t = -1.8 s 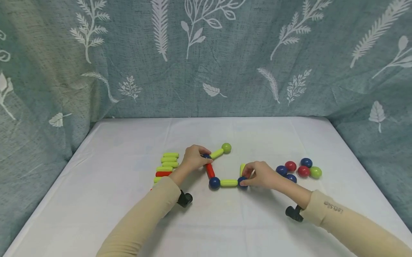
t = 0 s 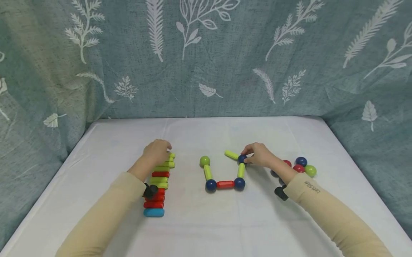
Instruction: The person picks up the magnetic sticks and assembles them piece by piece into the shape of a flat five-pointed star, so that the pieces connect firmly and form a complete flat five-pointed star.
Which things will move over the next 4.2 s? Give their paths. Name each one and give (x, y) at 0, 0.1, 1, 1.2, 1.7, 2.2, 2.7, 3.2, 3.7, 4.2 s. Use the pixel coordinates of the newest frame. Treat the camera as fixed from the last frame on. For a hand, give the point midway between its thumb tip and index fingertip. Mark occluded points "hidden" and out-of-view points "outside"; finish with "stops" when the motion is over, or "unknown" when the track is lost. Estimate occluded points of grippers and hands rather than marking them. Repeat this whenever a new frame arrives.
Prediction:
lime green magnetic stick: (172, 156) (170, 155) (183, 146) (194, 146) (213, 151) stops
left hand: (166, 151) (160, 152) (175, 146) (185, 146) (202, 150) (205, 154) stops
right hand: (234, 157) (234, 157) (234, 157) (234, 158) (234, 158) (234, 158) (233, 156) (244, 150) (278, 151) (289, 155)

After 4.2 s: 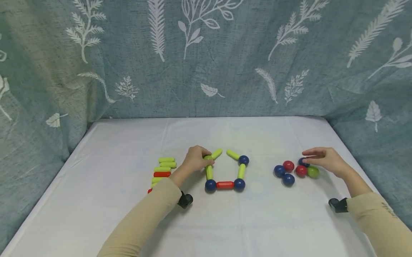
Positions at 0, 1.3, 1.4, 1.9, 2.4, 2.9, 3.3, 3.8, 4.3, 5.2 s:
dark blue magnetic ball: (304, 162) (248, 139) (242, 140) (227, 144) (224, 146) (224, 147) (224, 147) (224, 147) (223, 147) (214, 149)
left hand: (205, 156) (205, 157) (205, 157) (205, 157) (204, 157) (204, 157) (204, 157) (203, 158) (204, 159) (200, 167)
right hand: (292, 156) (238, 136) (232, 138) (218, 142) (216, 144) (220, 148) (230, 158) (230, 154) (234, 154) (234, 175)

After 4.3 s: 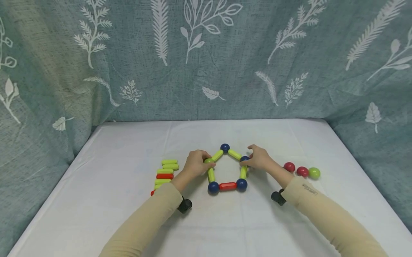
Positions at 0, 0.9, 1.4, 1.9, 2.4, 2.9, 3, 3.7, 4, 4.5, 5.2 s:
lime green magnetic stick: (218, 156) (212, 160) (211, 164) (209, 166) stops
lime green magnetic stick: (169, 162) (169, 162) (169, 162) (169, 162) (169, 162) (169, 162) (170, 162) (179, 148) (206, 143) (218, 146) (218, 148)
dark blue magnetic ball: (225, 148) (216, 150) (212, 154) (212, 156) stops
left hand: (205, 161) (202, 168) (203, 174) (200, 176) (195, 170) (160, 159) (159, 160) (169, 148) (195, 144) (207, 148) (207, 152)
right hand: (236, 155) (236, 176) (239, 173) stops

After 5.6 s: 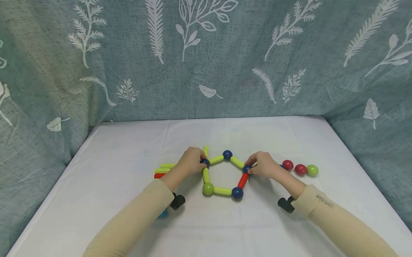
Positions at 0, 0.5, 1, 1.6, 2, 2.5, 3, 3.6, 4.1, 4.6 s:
lime green magnetic stick: (206, 176) (213, 186) (216, 187) stops
lime green magnetic stick: (206, 151) hidden hidden hidden (194, 171) stops
lime green magnetic stick: (169, 166) (169, 166) (169, 166) (169, 166) (169, 166) (169, 166) (169, 161) (195, 156) (201, 158) (201, 158)
dark blue magnetic ball: (205, 163) (203, 176) (205, 179) stops
left hand: (199, 162) (196, 177) (198, 180) (198, 179) (180, 168) (157, 163) (158, 160) (182, 154) (187, 157) (188, 155)
right hand: (238, 168) (231, 155) (229, 153) (237, 173) stops

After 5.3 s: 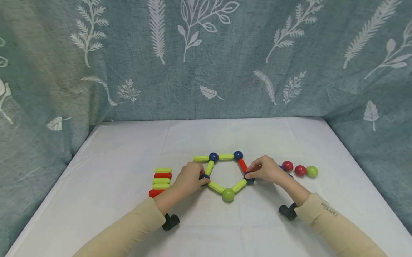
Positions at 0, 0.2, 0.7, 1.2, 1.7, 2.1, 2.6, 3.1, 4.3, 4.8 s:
magnetic stick and ball assembly: (227, 173) (227, 174) (227, 173) (227, 176) (223, 178) stops
lime green magnetic stick: (216, 188) (215, 187) (216, 187) (212, 187) (203, 174) stops
lime green magnetic stick: (201, 158) (201, 159) (201, 158) (205, 157) (224, 151) (229, 153) stops
dark blue magnetic ball: (204, 179) (204, 179) (205, 179) (203, 177) (206, 163) stops
lime green magnetic ball: (312, 171) (312, 171) (312, 171) (312, 171) (312, 171) (312, 171) (312, 171) hidden (310, 168) (273, 147)
left hand: (199, 178) (199, 179) (200, 179) (199, 176) (200, 160) stops
right hand: (237, 173) (236, 170) (229, 152) (233, 158) (238, 178) (237, 185) (237, 185) (273, 161) (300, 164) (264, 144)

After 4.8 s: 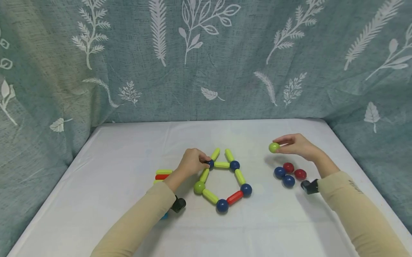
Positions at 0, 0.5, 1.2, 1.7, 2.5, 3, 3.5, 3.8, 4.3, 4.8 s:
lime green magnetic stick: (204, 176) (204, 176) (204, 176) (204, 175) (204, 175) (205, 174) (207, 181) (213, 191) stops
lime green magnetic stick: (215, 154) (216, 154) (216, 155) (216, 154) (216, 155) (217, 154) (213, 157) (204, 162) (201, 167) (198, 172)
lime green magnetic stick: (229, 155) (229, 156) (229, 156) (229, 156) (228, 155) (228, 155) (224, 155) (214, 160) (205, 162) (204, 162)
dark blue magnetic ball: (210, 164) (209, 165) (209, 165) (210, 164) (209, 164) (210, 163) (208, 168) (207, 179) (206, 183) (205, 183)
lime green magnetic ball: (274, 148) (232, 143) (222, 147) (223, 146) (222, 146) (222, 146) (216, 148) (201, 156) (192, 163) (192, 163)
left hand: (202, 162) (203, 162) (202, 162) (202, 162) (202, 162) (202, 162) (201, 168) (200, 180) (199, 183) (189, 175)
right hand: (265, 146) (224, 141) (214, 145) (215, 146) (221, 151) (238, 184) (241, 181) (241, 169) (234, 158) (234, 159)

